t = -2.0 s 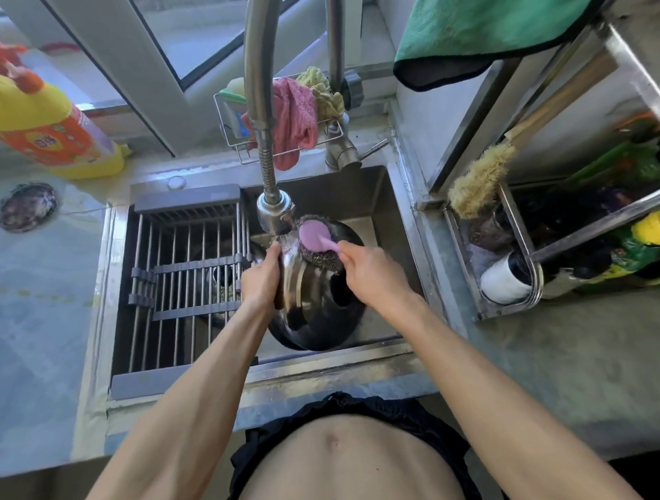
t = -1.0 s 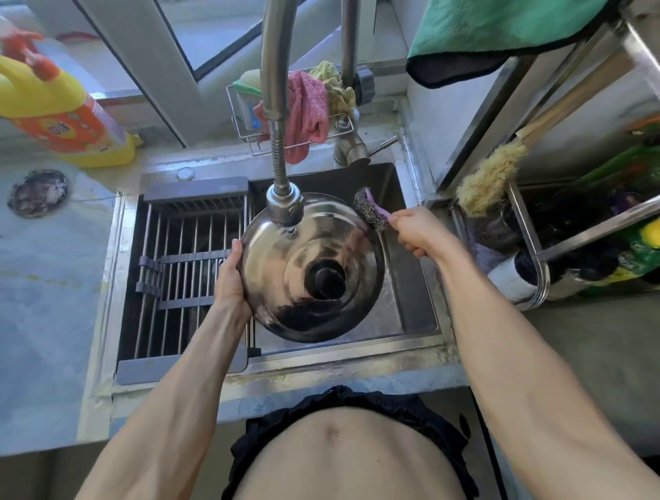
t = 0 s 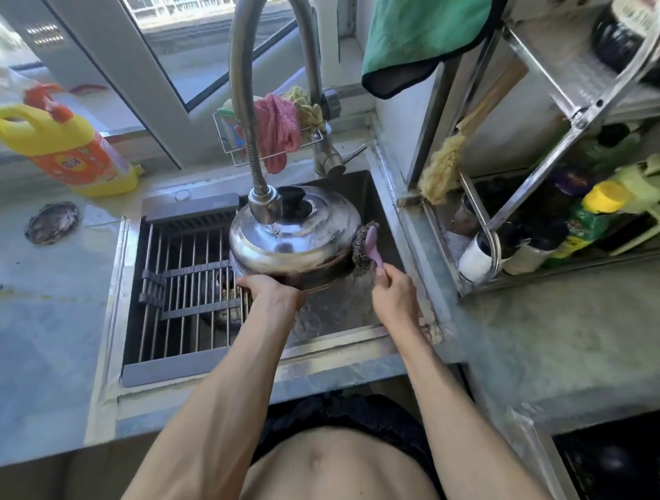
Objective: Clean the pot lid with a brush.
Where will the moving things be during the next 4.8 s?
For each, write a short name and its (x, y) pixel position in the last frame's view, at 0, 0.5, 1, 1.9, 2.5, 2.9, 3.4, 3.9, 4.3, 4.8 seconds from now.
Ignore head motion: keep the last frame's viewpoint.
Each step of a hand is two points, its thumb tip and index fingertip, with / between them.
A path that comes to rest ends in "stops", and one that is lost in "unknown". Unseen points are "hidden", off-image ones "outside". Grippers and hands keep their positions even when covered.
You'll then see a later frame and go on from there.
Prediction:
large steel pot lid with black knob: (296, 237) (284, 248) (295, 267) (299, 265) (292, 249) (297, 269) (283, 245) (298, 268) (275, 253) (277, 258)
purple-handled steel wool brush: (368, 245) (331, 269) (278, 264) (332, 209) (300, 257) (312, 200) (316, 274) (298, 210) (320, 240) (294, 212)
left hand: (237, 268)/(278, 259) (227, 275)/(265, 282) (244, 248)/(268, 272) (241, 245)/(262, 263) (247, 236)/(269, 260) (252, 245)/(273, 262) (248, 223)/(266, 247) (262, 235)/(276, 253) (218, 256)/(254, 253) (232, 248)/(252, 259)
right hand: (382, 269)/(371, 280) (353, 291)/(340, 268) (308, 278)/(299, 270) (353, 218)/(353, 221) (324, 274)/(314, 264) (335, 213)/(334, 213) (335, 289)/(324, 277) (320, 219)/(315, 216) (343, 246)/(342, 251) (317, 218)/(317, 228)

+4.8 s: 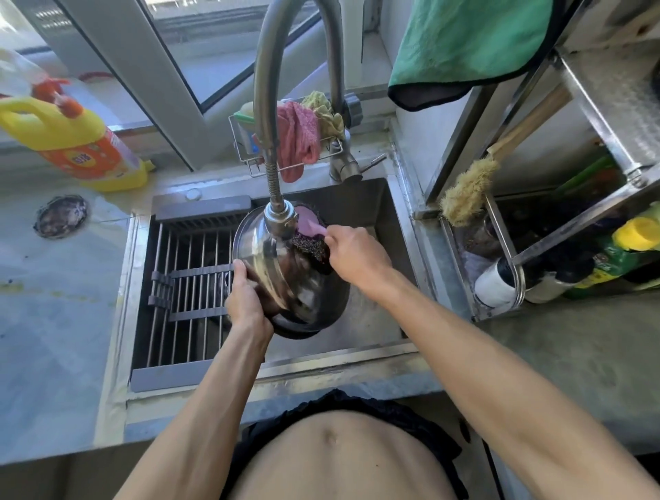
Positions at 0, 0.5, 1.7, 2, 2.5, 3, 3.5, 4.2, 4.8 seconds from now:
large steel pot lid with black knob: (290, 271) (291, 268) (278, 279) (279, 277) (292, 279) (276, 274) (300, 272) (304, 278) (351, 282)
purple-handled steel wool brush: (310, 228) (343, 234) (325, 242) (331, 249) (363, 239) (348, 244) (341, 201) (336, 201) (398, 242)
left hand: (244, 260)/(264, 271) (240, 257)/(261, 266) (225, 267)/(249, 283) (229, 260)/(254, 284) (226, 279)/(254, 277) (215, 264)/(241, 268) (266, 238)/(281, 254) (275, 239)/(288, 258) (351, 275)/(361, 279)
right hand: (334, 236)/(333, 244) (362, 246)/(356, 243) (343, 255)/(341, 259) (354, 261)/(348, 258) (384, 242)/(380, 253) (365, 247)/(372, 249) (342, 195)/(366, 186) (332, 196)/(370, 174) (418, 263)/(411, 262)

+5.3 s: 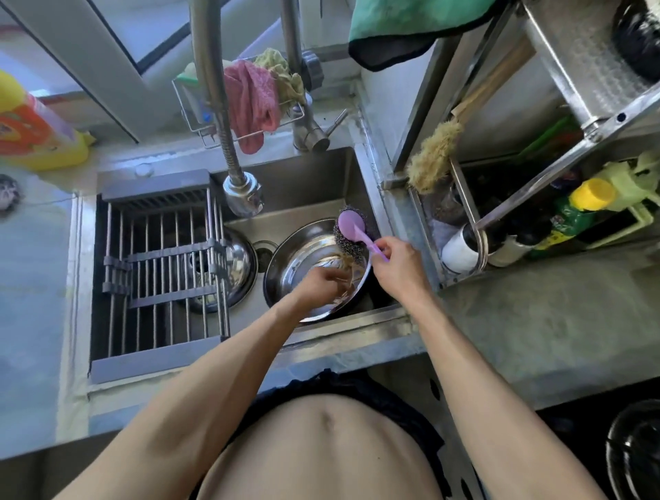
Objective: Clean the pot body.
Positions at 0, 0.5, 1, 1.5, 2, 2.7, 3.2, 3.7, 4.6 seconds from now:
smaller steel pot lid with black knob: (219, 270) (219, 270) (219, 270) (219, 270) (215, 259) (252, 268) (280, 257) (269, 239) (240, 238)
purple-handled steel wool brush: (355, 231) (276, 248) (268, 239) (261, 241) (257, 226) (307, 243) (350, 238) (349, 227) (332, 209)
left hand: (341, 293)/(348, 285) (198, 295)/(206, 290) (220, 294)/(214, 298) (221, 289)/(219, 299) (221, 288)/(220, 299) (214, 285)/(214, 300) (217, 280)/(214, 288) (220, 270)/(237, 254) (185, 224)/(200, 241)
right hand: (377, 252)/(371, 248) (284, 269)/(287, 274) (259, 253)/(267, 256) (250, 256)/(261, 253) (250, 247)/(245, 239) (296, 261)/(293, 252) (336, 252)/(340, 249) (331, 252)/(329, 241) (349, 222)/(347, 228)

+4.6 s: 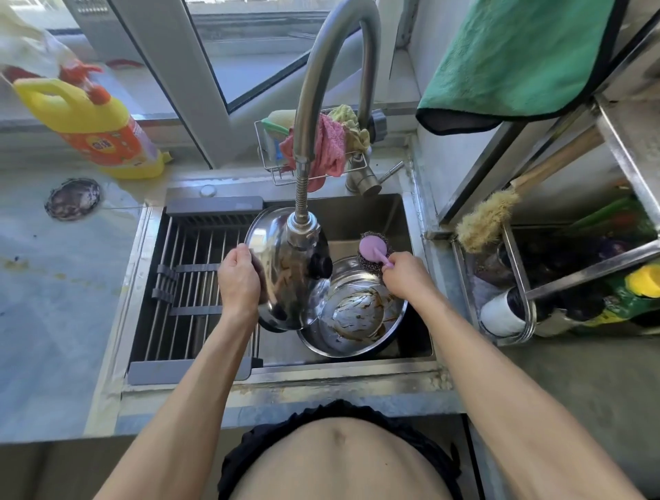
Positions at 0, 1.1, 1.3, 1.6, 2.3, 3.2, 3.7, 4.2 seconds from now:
smaller steel pot lid with black knob: (288, 268) (311, 256) (308, 257) (312, 263) (293, 258) (288, 276) (281, 292) (285, 308)
purple-handled steel wool brush: (375, 252) (370, 210) (366, 212) (361, 214) (390, 272) (379, 312) (378, 306) (371, 215)
left hand: (243, 249)/(254, 266) (245, 253)/(264, 258) (243, 255)/(261, 260) (251, 255)/(270, 262) (273, 245)/(278, 267) (296, 308)/(299, 311) (300, 312)/(298, 305) (318, 305)/(320, 310)
right hand: (390, 267)/(388, 272) (376, 203)/(389, 176) (370, 206)/(388, 172) (373, 216)/(378, 215) (397, 290)/(403, 295) (390, 330)/(394, 331) (389, 316)/(406, 305) (388, 253)/(390, 244)

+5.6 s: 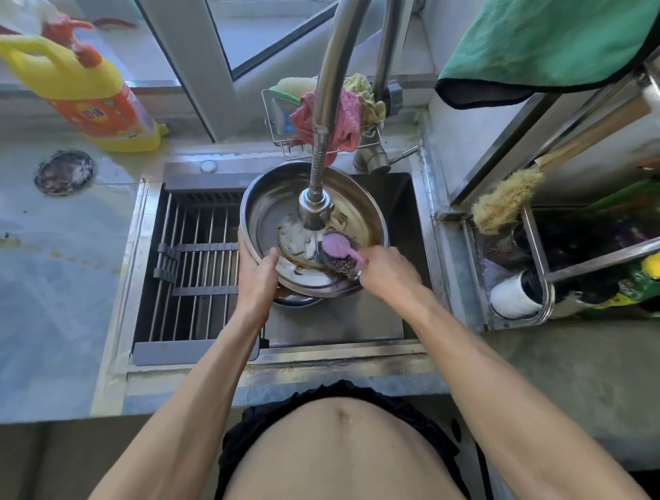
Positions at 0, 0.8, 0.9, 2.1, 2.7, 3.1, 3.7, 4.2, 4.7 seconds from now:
large steel pot lid with black knob: (312, 230) (332, 235) (322, 233) (303, 240) (323, 252) (313, 248) (323, 256) (316, 267) (315, 262)
purple-handled steel wool brush: (340, 250) (313, 245) (320, 265) (330, 259) (328, 232) (334, 245) (302, 235) (332, 251) (298, 227)
left hand: (278, 253)/(252, 226) (294, 263)/(274, 222) (284, 262)/(262, 221) (266, 254)/(241, 222) (281, 251)/(267, 215) (275, 243)/(259, 212) (283, 249)/(271, 221) (280, 252)/(266, 223) (267, 251)/(259, 225)
right hand: (367, 265)/(357, 262) (344, 265)/(334, 257) (359, 277)/(346, 268) (357, 279)/(350, 273) (349, 252)/(342, 238) (364, 265)/(354, 258) (333, 257)/(324, 249) (355, 274)/(349, 265) (327, 251)/(310, 231)

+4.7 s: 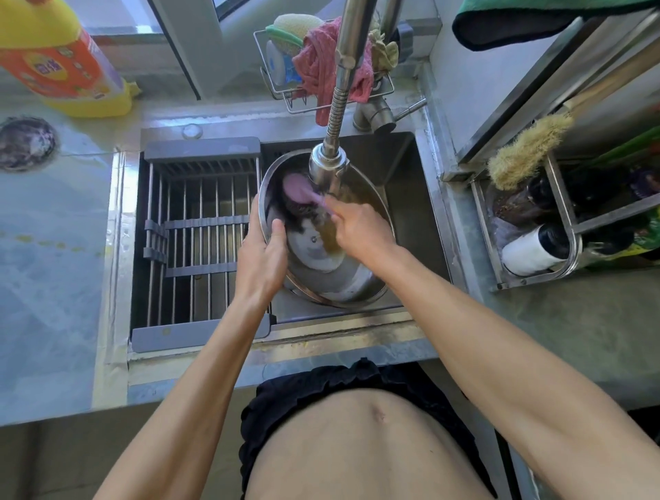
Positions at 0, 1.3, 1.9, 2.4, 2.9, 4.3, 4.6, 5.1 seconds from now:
large steel pot lid with black knob: (326, 229) (292, 191) (315, 203) (294, 195) (311, 218) (322, 225) (320, 221) (331, 240)
purple-handled steel wool brush: (303, 193) (333, 224) (324, 174) (331, 244) (333, 265) (355, 247) (321, 279) (349, 199)
left hand: (275, 219)/(261, 191) (244, 198)/(214, 169) (262, 205)/(235, 172) (240, 204)/(208, 175) (263, 224)/(242, 183) (271, 235)/(255, 190) (271, 229)/(252, 199) (276, 228)/(266, 202)
right hand: (337, 217)/(316, 196) (362, 234)/(355, 232) (352, 199)/(339, 186) (363, 243)/(359, 239) (359, 260)/(364, 253) (380, 252)/(376, 245) (361, 273)/(356, 279) (381, 213)/(370, 191)

